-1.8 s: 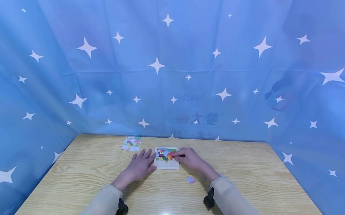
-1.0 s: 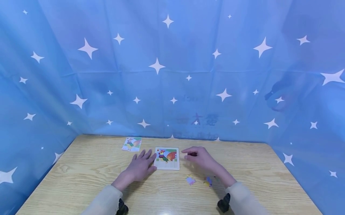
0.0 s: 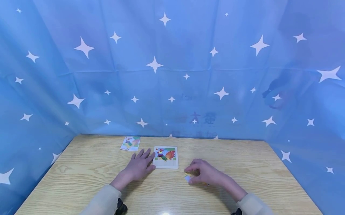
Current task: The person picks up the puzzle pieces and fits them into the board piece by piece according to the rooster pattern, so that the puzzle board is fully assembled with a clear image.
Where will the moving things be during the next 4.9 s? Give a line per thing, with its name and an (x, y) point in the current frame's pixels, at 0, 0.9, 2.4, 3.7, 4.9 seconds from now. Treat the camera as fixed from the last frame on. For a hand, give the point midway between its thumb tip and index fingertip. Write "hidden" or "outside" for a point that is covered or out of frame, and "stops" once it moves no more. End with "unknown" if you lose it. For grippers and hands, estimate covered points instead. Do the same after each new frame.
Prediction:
lavender and pink puzzle piece: (188, 177) (188, 177) (173, 164) (158, 162) (158, 162)
right hand: (190, 177) (190, 178) (177, 159) (162, 159) (161, 160)

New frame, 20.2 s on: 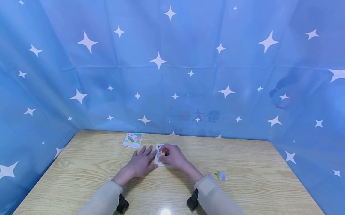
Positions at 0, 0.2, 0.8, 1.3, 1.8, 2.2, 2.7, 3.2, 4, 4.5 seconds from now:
right hand: (163, 156) (162, 158) (165, 155) (165, 156) (164, 156) (164, 158) (164, 159) (181, 153) (211, 178) (211, 181)

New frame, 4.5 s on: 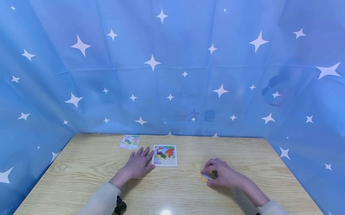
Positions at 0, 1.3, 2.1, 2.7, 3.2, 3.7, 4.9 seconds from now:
yellow and blue puzzle piece: (206, 177) (187, 161) (164, 159) stops
right hand: (207, 180) (192, 160) (169, 159) (169, 160) (167, 161) (169, 159) (219, 175)

